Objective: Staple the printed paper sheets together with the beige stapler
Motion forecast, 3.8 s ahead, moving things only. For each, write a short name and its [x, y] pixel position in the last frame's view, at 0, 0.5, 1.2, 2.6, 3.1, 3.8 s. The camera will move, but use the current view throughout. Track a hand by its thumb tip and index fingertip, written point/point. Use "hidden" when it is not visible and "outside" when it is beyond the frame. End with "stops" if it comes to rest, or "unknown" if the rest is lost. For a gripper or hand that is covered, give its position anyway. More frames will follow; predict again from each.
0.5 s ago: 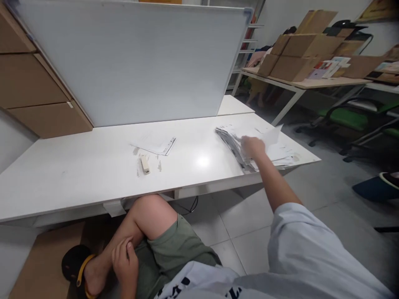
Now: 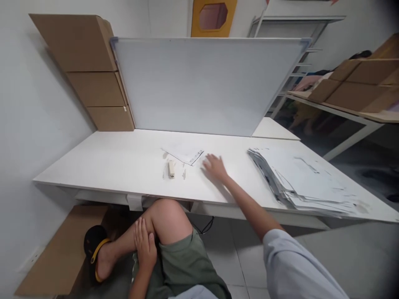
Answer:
white printed paper set: [185, 154] [182, 156] [179, 196] [185, 174] [181, 177] [185, 180]
left hand: [149, 234]/[143, 219] [144, 240]/[140, 224] [149, 237]/[145, 221] [149, 222]/[144, 207] [153, 210]/[148, 200] [176, 159]/[176, 155]
right hand: [205, 162]/[206, 156] [196, 157]/[197, 151] [197, 188]/[193, 187] [209, 176]/[202, 167] [204, 177]/[198, 170] [205, 179]/[199, 173]

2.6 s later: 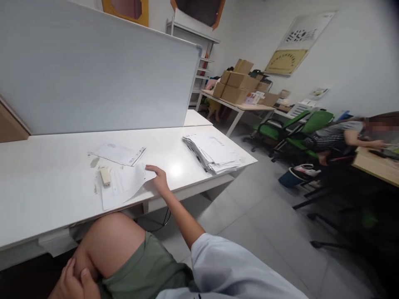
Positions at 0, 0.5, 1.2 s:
left hand: [85, 268]/[71, 254] [85, 251]/[74, 240] [110, 170]/[110, 165]

